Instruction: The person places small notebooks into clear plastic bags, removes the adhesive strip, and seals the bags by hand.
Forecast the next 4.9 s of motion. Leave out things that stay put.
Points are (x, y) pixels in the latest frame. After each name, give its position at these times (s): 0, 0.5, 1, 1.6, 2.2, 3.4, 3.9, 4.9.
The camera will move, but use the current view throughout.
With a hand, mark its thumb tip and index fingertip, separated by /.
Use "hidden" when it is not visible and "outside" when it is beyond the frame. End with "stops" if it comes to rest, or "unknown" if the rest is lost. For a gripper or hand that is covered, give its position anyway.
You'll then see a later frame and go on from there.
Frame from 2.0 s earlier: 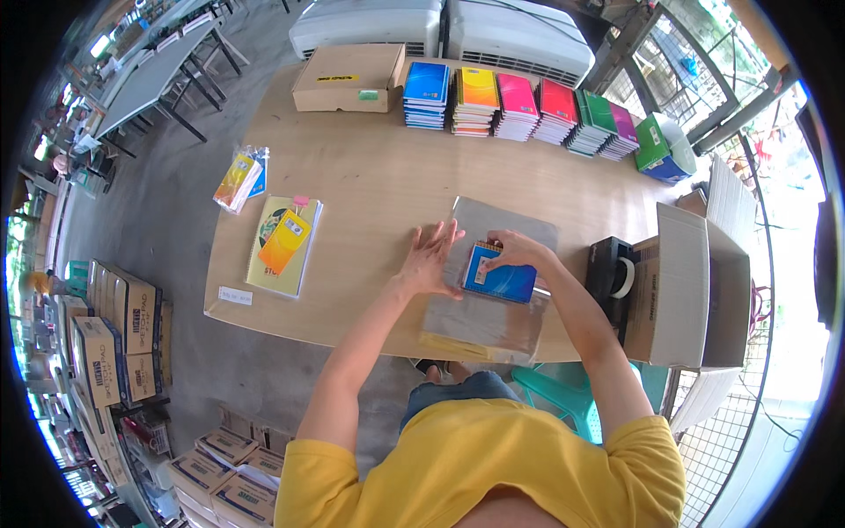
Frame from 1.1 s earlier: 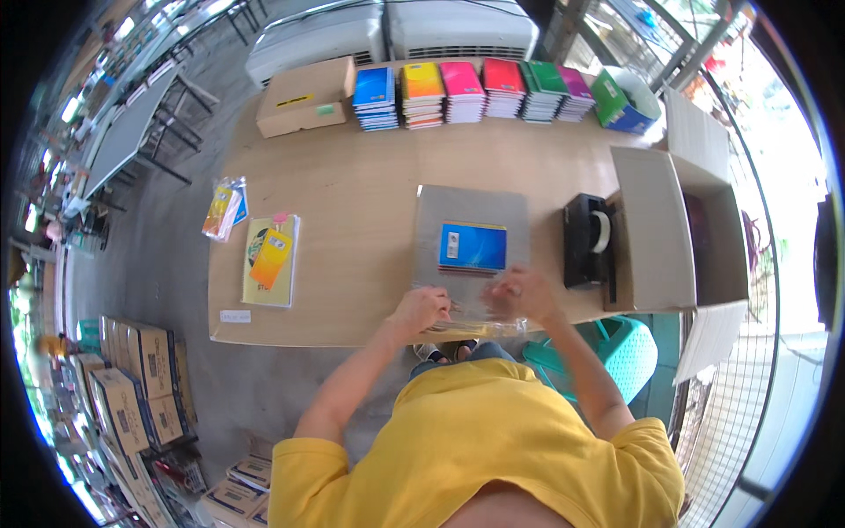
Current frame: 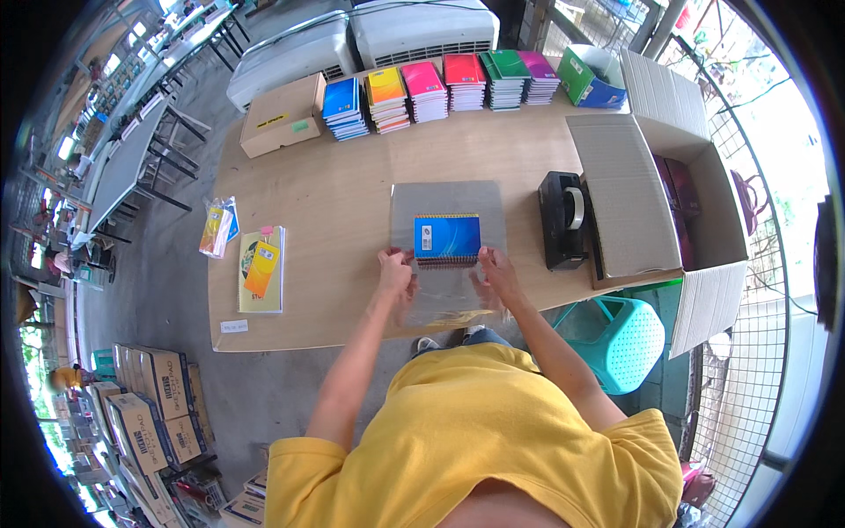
left hand: (402, 269)/(414, 254) (428, 310)/(432, 301) (435, 293)/(435, 290) (432, 291)/(430, 288) (439, 289)/(440, 282) (468, 296)/(468, 258) stops
right hand: (479, 250)/(480, 251) (481, 291)/(490, 276) (475, 307)/(471, 293) (457, 324)/(457, 301) (465, 295)/(466, 283) (439, 210)/(460, 221) (458, 201)/(457, 201) (450, 185)/(447, 184)

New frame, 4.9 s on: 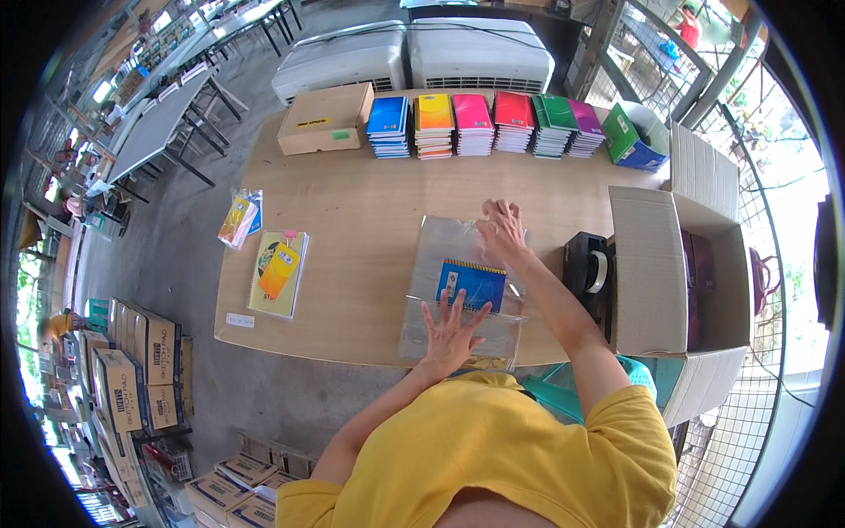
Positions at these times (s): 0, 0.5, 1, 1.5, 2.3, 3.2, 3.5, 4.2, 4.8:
left hand: (479, 341)/(489, 305) (483, 337)/(492, 304) (483, 332)/(488, 295) (489, 327)/(483, 288) (477, 309)/(465, 278) (446, 318)/(474, 293) (446, 321)/(483, 292) (449, 318)/(477, 293) (447, 312)/(461, 286)
right hand: (485, 227)/(483, 225) (481, 230)/(481, 229) (482, 239)/(480, 238) (473, 284)/(469, 282) (466, 295)/(464, 287) (589, 298)/(594, 296) (591, 310)/(598, 308) (474, 288)/(493, 237) (484, 304)/(469, 248)

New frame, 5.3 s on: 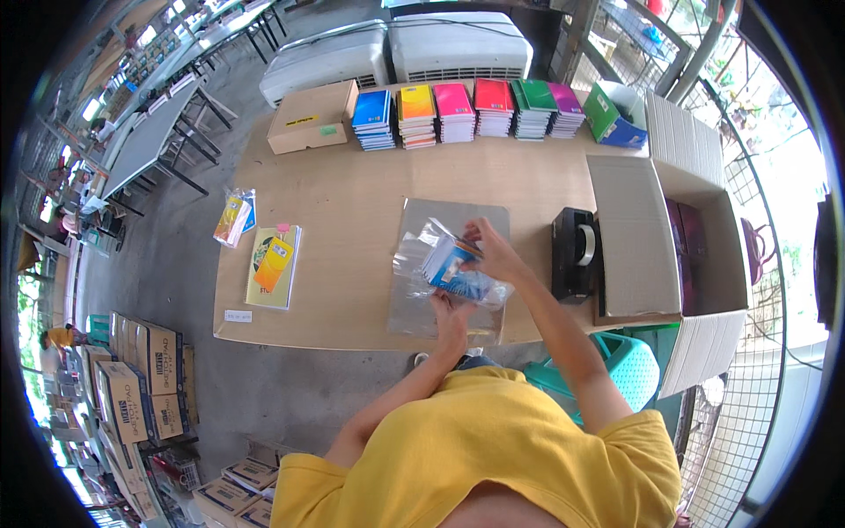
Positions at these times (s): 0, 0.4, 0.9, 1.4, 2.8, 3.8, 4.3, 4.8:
clear plastic wrapper: (452, 265) (472, 268) stops
left hand: (472, 302)/(454, 281) (473, 308)/(441, 262) (448, 301)/(443, 269) (452, 305)/(446, 272) (479, 238)/(479, 199) (471, 273)/(460, 239) (465, 279)/(464, 269) (465, 276)/(464, 271)
right hand: (458, 271)/(463, 225) (465, 291)/(484, 250) (509, 268)/(508, 254) (499, 289)/(493, 262) (468, 273)/(482, 212) (479, 260)/(476, 248) (540, 277)/(544, 263) (584, 300)/(586, 302)

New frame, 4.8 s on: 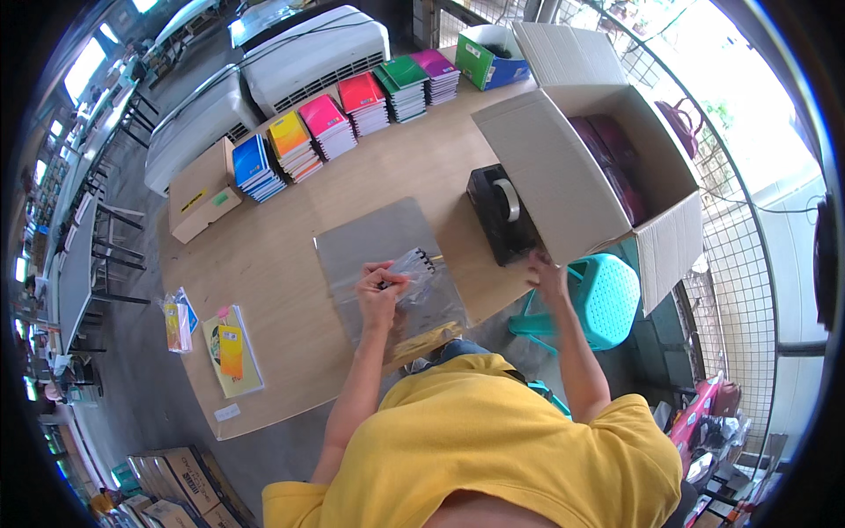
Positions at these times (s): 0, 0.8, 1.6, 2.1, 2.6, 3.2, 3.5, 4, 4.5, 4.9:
stack of spiral notebooks with blue cover: (409, 271) (415, 266) (400, 284) (405, 277) (402, 285) stops
clear plastic wrapper: (409, 271) (415, 266) (400, 290) (406, 280) (404, 290) stops
left hand: (405, 283)/(402, 279) (412, 285)/(400, 230) (385, 306)/(372, 271) (419, 307)/(365, 267) (410, 307)/(374, 298) (392, 336)/(409, 302) (387, 336)/(410, 303) (414, 329)/(402, 312) (415, 304)/(399, 306) (408, 298)/(386, 276)
right hand: (532, 251)/(534, 251) (429, 288)/(452, 251) (427, 293)/(409, 261) (420, 303)/(404, 252) (428, 301)/(413, 264) (419, 278)/(416, 276) (410, 290)/(399, 290) (408, 299)/(384, 248) (412, 273)/(396, 236) (415, 293)/(406, 288)

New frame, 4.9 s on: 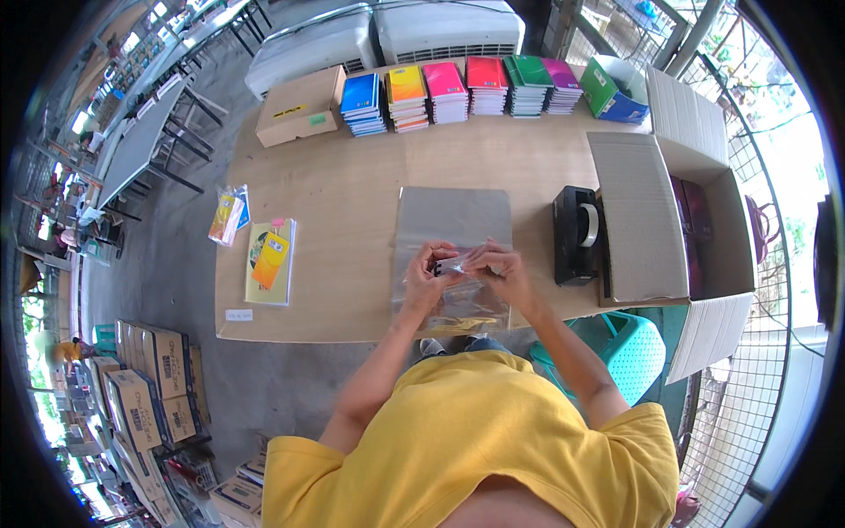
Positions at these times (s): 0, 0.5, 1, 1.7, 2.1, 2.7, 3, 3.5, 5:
stack of spiral notebooks with blue cover: (459, 269) (460, 269) (460, 269) (469, 268) (477, 282) (749, 254) (703, 271) (703, 271) hidden
clear plastic wrapper: (459, 269) (460, 269) (460, 269) (469, 268) (477, 282) (749, 254) (703, 271) (703, 271) hidden
left hand: (463, 275)/(451, 247) (457, 278)/(459, 269) (460, 279)/(460, 274) (465, 279)/(461, 259) (470, 305)/(474, 263) (445, 303)/(448, 259) (452, 303)/(450, 256) (458, 301)/(458, 260) (416, 338)/(431, 324)
right hand: (472, 274)/(466, 265) (545, 273)/(556, 257) (582, 286)/(582, 286) (477, 281)/(485, 300) (508, 278)/(492, 288) (752, 286)/(772, 244) (731, 275)/(736, 258) (718, 256)/(722, 239) (522, 347)/(502, 313)

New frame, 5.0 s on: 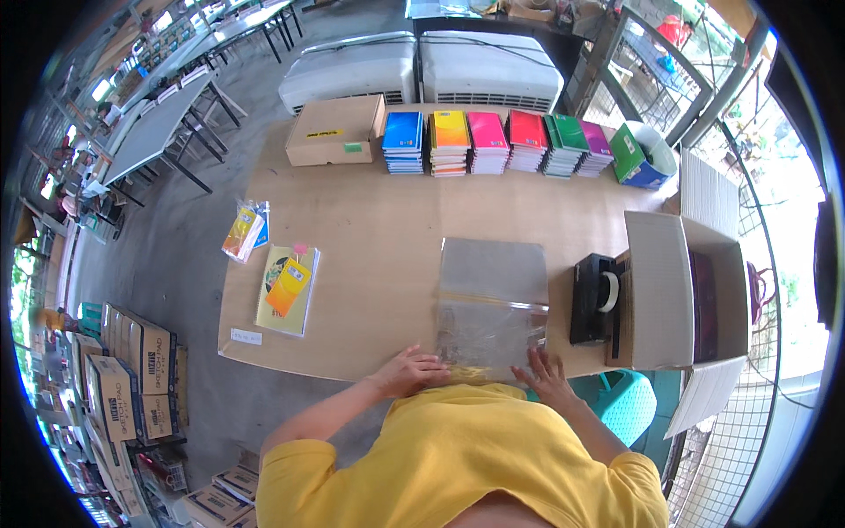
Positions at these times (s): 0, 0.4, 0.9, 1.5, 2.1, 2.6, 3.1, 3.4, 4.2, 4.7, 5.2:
blue spiral notebook: (403, 131) (403, 131) (403, 128) (431, 166) (443, 174) (466, 179) (438, 195) (460, 193) hidden hidden hidden
red spiral notebook: (527, 129) (527, 129) (527, 129) (527, 129) (519, 128) (439, 163) (411, 183) (433, 178) (440, 182) (449, 163) (448, 161)
yellow spiral notebook: (449, 128) (449, 128) (449, 128) (449, 128) (449, 128) (449, 128) (442, 124) (448, 128) (447, 143) (438, 185) (440, 195)
left hand: (431, 384)/(448, 373) (377, 166)/(363, 156) (391, 151)/(356, 136) (408, 162)/(419, 162) (429, 170)/(436, 165) (421, 163)/(431, 160) (405, 181)/(405, 176) (422, 178)/(424, 176) (422, 169)/(434, 169) (425, 181)/(429, 175) (429, 184)/(434, 180)
right hand: (531, 398)/(516, 367) (421, 162)/(433, 160) (403, 137)/(421, 120) (531, 137)/(540, 137) (531, 136)/(547, 131) (473, 146)/(481, 131) (462, 144)/(452, 130) (463, 150)/(451, 136) (449, 172)/(444, 152) (465, 184)/(459, 164) (492, 163)/(483, 146)

